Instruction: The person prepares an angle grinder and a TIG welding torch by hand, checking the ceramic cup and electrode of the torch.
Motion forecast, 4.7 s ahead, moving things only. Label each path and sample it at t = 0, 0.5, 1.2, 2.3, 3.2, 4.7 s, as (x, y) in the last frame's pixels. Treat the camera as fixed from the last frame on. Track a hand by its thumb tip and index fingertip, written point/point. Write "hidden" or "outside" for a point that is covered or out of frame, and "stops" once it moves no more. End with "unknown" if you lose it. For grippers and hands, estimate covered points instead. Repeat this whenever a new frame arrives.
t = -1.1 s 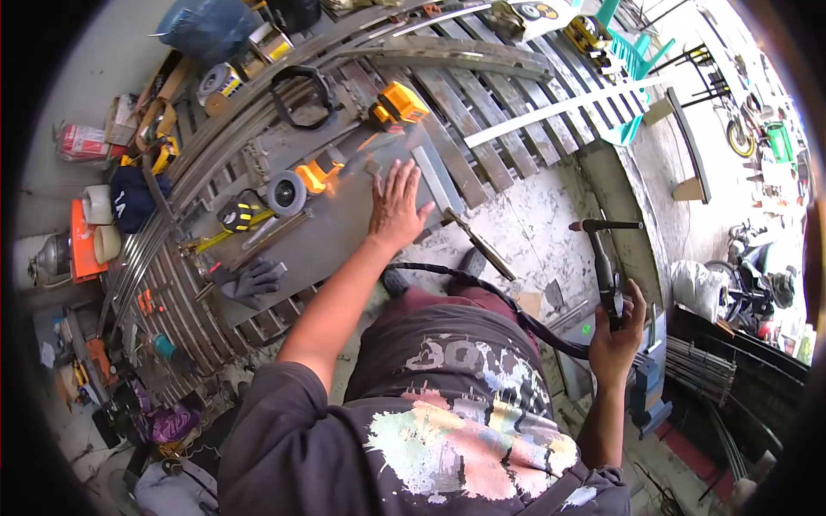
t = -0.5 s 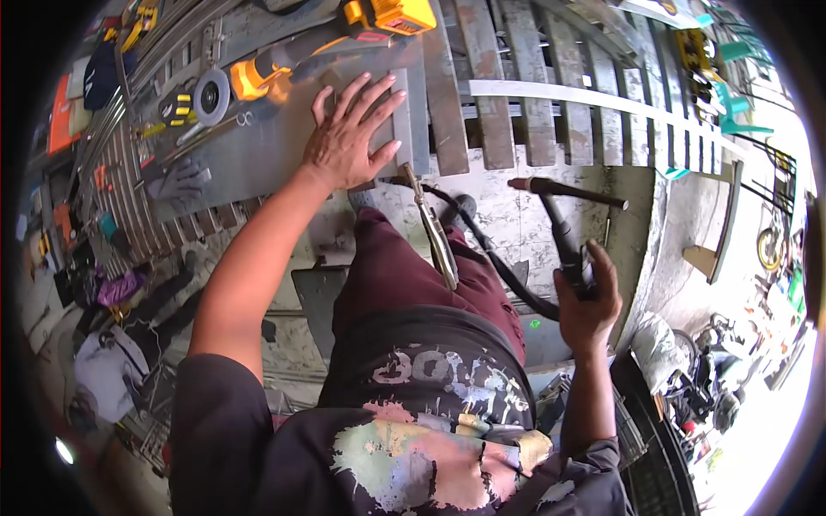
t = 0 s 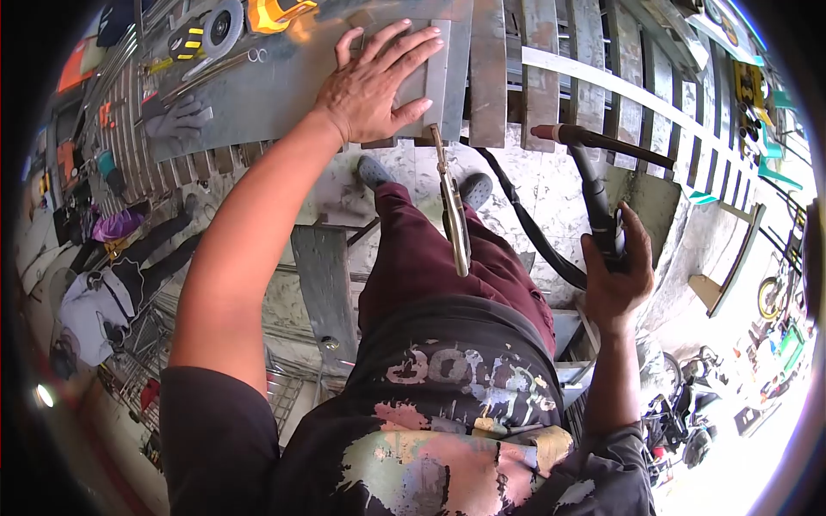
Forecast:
black TIG welding torch with pink ceramic cup: (592, 188) (604, 182) (676, 130) hidden (673, 139) hidden
left hand: (425, 99)/(441, 46) (424, 103)/(436, 39) (430, 98)/(435, 37) (437, 108)/(447, 41) (427, 99)/(439, 30) (472, 265)/(465, 232)
right hand: (590, 238)/(626, 204) (598, 242)/(644, 201) (615, 137)/(636, 152) (600, 138)/(663, 146) (626, 163)/(657, 177) unknown

